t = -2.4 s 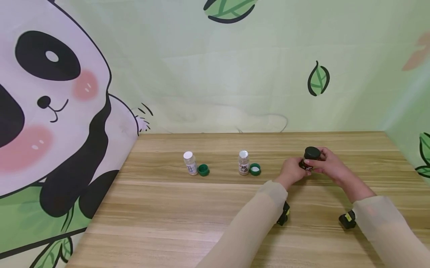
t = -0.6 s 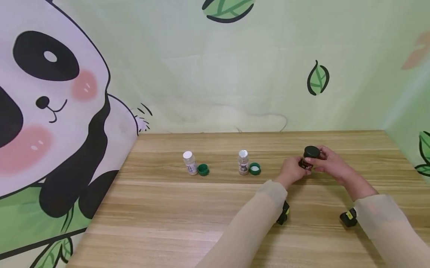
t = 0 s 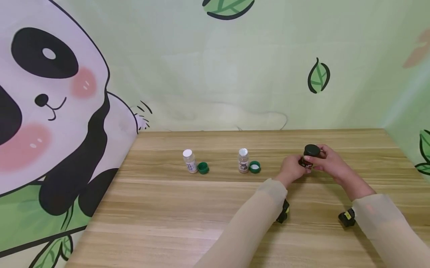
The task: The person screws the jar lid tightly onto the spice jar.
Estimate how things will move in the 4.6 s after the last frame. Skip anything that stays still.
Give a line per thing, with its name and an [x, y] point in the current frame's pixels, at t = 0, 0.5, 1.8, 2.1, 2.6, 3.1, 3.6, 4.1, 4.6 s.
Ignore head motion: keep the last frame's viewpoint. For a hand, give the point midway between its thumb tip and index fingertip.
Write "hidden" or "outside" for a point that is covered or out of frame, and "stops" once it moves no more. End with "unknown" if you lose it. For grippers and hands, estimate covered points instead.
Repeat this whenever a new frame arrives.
left hand: [299, 163] [298, 164] [296, 155] [290, 152] [275, 153] [258, 164] [245, 170] [232, 167] [232, 159]
right hand: [298, 151] [297, 152] [298, 151] [299, 150] [311, 145] [300, 151] [282, 166] [267, 169] [260, 167]

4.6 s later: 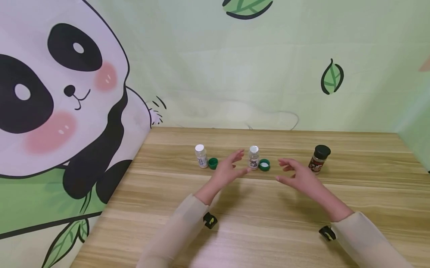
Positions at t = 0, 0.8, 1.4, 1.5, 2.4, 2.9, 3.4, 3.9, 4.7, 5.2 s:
green lid with white liner: [265, 165] [265, 165] [265, 165] [265, 165] [265, 165] [266, 163] [268, 159] [269, 154] [265, 151] [264, 148]
left hand: [243, 157] [246, 153] [250, 154] [251, 154] [251, 158] stops
right hand: [269, 165] [263, 162] [259, 163] [259, 163] [258, 164] [259, 161] [261, 158] [262, 153] [258, 150] [255, 148]

